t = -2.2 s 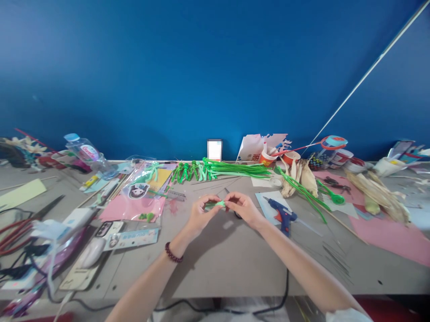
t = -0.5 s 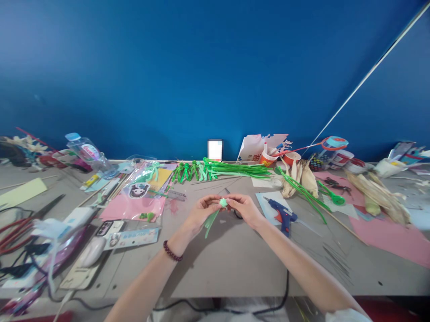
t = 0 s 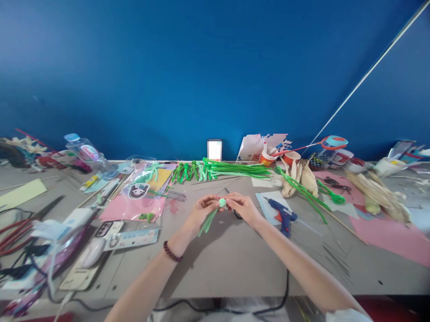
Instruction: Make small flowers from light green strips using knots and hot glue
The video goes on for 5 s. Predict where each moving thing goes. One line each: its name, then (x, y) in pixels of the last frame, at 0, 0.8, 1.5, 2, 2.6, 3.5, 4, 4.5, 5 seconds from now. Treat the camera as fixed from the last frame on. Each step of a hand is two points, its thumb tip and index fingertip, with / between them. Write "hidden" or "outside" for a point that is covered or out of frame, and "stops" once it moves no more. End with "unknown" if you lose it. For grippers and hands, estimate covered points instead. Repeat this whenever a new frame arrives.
left hand: (221, 205)/(220, 199) (220, 203)/(220, 200) (220, 206)/(219, 197) (218, 208)/(219, 198) (217, 206)/(221, 203) (220, 206)/(223, 208) (222, 205)/(223, 209) (220, 203)/(221, 200) (221, 205)/(222, 201)

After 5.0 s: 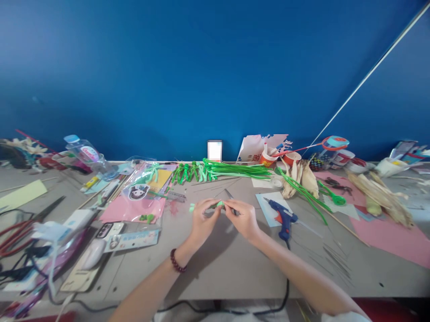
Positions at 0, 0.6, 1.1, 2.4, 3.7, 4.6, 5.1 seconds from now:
blue hot glue gun: (284, 216) (284, 216) (283, 215) (295, 218) (248, 219) stops
left hand: (221, 206)/(222, 203) (218, 205)/(218, 198) (213, 202)/(206, 186) (217, 202)/(215, 193) (219, 205)/(217, 196) stops
right hand: (227, 207)/(219, 203) (227, 202)/(221, 200) (280, 212)/(283, 218) (287, 222)/(290, 232) (244, 227)/(243, 236) (242, 228)/(241, 237) (241, 231)/(242, 243)

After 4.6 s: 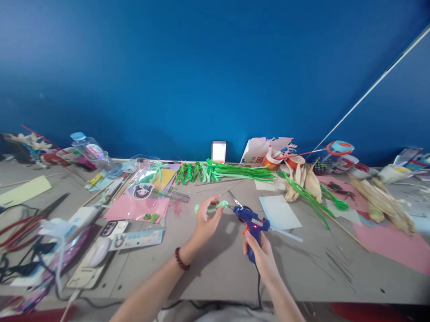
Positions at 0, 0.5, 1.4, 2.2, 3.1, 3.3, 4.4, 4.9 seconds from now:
blue hot glue gun: (253, 224) (252, 225) (252, 230) (255, 230) (258, 227) (259, 226) (291, 218) (284, 220)
left hand: (222, 206)/(220, 198) (222, 207)/(221, 200) (222, 207)/(221, 200) (223, 208)/(223, 201) (226, 214)/(228, 203) (225, 212)/(225, 199) (218, 202)/(216, 197) (221, 206)/(220, 203)
right hand: (247, 231)/(245, 239) (245, 234)/(245, 245) (243, 239)/(243, 238) (245, 239)/(245, 238) (248, 237)/(249, 238) (248, 237)/(250, 242) (286, 218)/(287, 235) (280, 220)/(287, 236)

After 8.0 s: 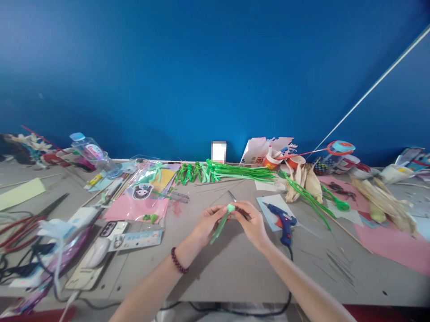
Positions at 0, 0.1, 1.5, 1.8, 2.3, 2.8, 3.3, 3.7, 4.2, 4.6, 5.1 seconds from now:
left hand: (228, 210)/(229, 209) (231, 213)/(232, 211) (231, 210)/(231, 218) (228, 210)/(232, 215) (230, 212)/(234, 219) (231, 214)/(234, 214) (230, 214)/(232, 209) stops

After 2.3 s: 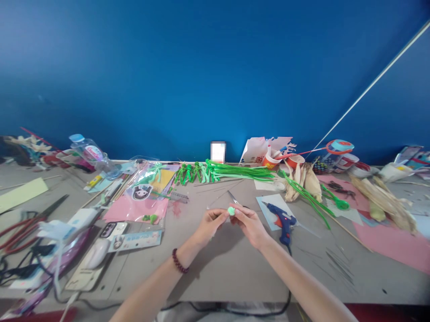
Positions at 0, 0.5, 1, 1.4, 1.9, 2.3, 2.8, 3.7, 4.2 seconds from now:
left hand: (229, 212)/(234, 219) (230, 214)/(233, 214) (229, 214)/(231, 208) (229, 212)/(229, 209) (228, 214)/(227, 210) (228, 213)/(228, 210) (228, 212)/(229, 209) (228, 216)/(230, 212) (229, 214)/(232, 208)

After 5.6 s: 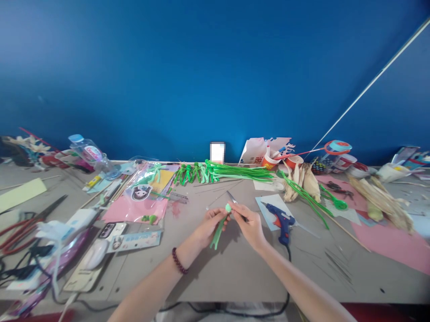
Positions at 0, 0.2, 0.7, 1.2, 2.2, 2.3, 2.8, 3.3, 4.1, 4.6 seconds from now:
left hand: (229, 211)/(229, 216) (228, 210)/(228, 215) (230, 212)/(230, 215) (231, 212)/(231, 214) (225, 211)/(227, 200) (226, 211)/(228, 201) (226, 213)/(228, 202) (226, 215)/(228, 205) (226, 215)/(228, 203) (225, 213)/(225, 202)
right hand: (234, 212)/(229, 204) (232, 213)/(228, 201) (229, 212)/(225, 208) (232, 209)/(228, 210) (231, 215)/(229, 212) (230, 215)/(229, 212) (229, 215)/(229, 216) (231, 216)/(229, 220) (231, 216)/(229, 213) (231, 217)/(228, 215)

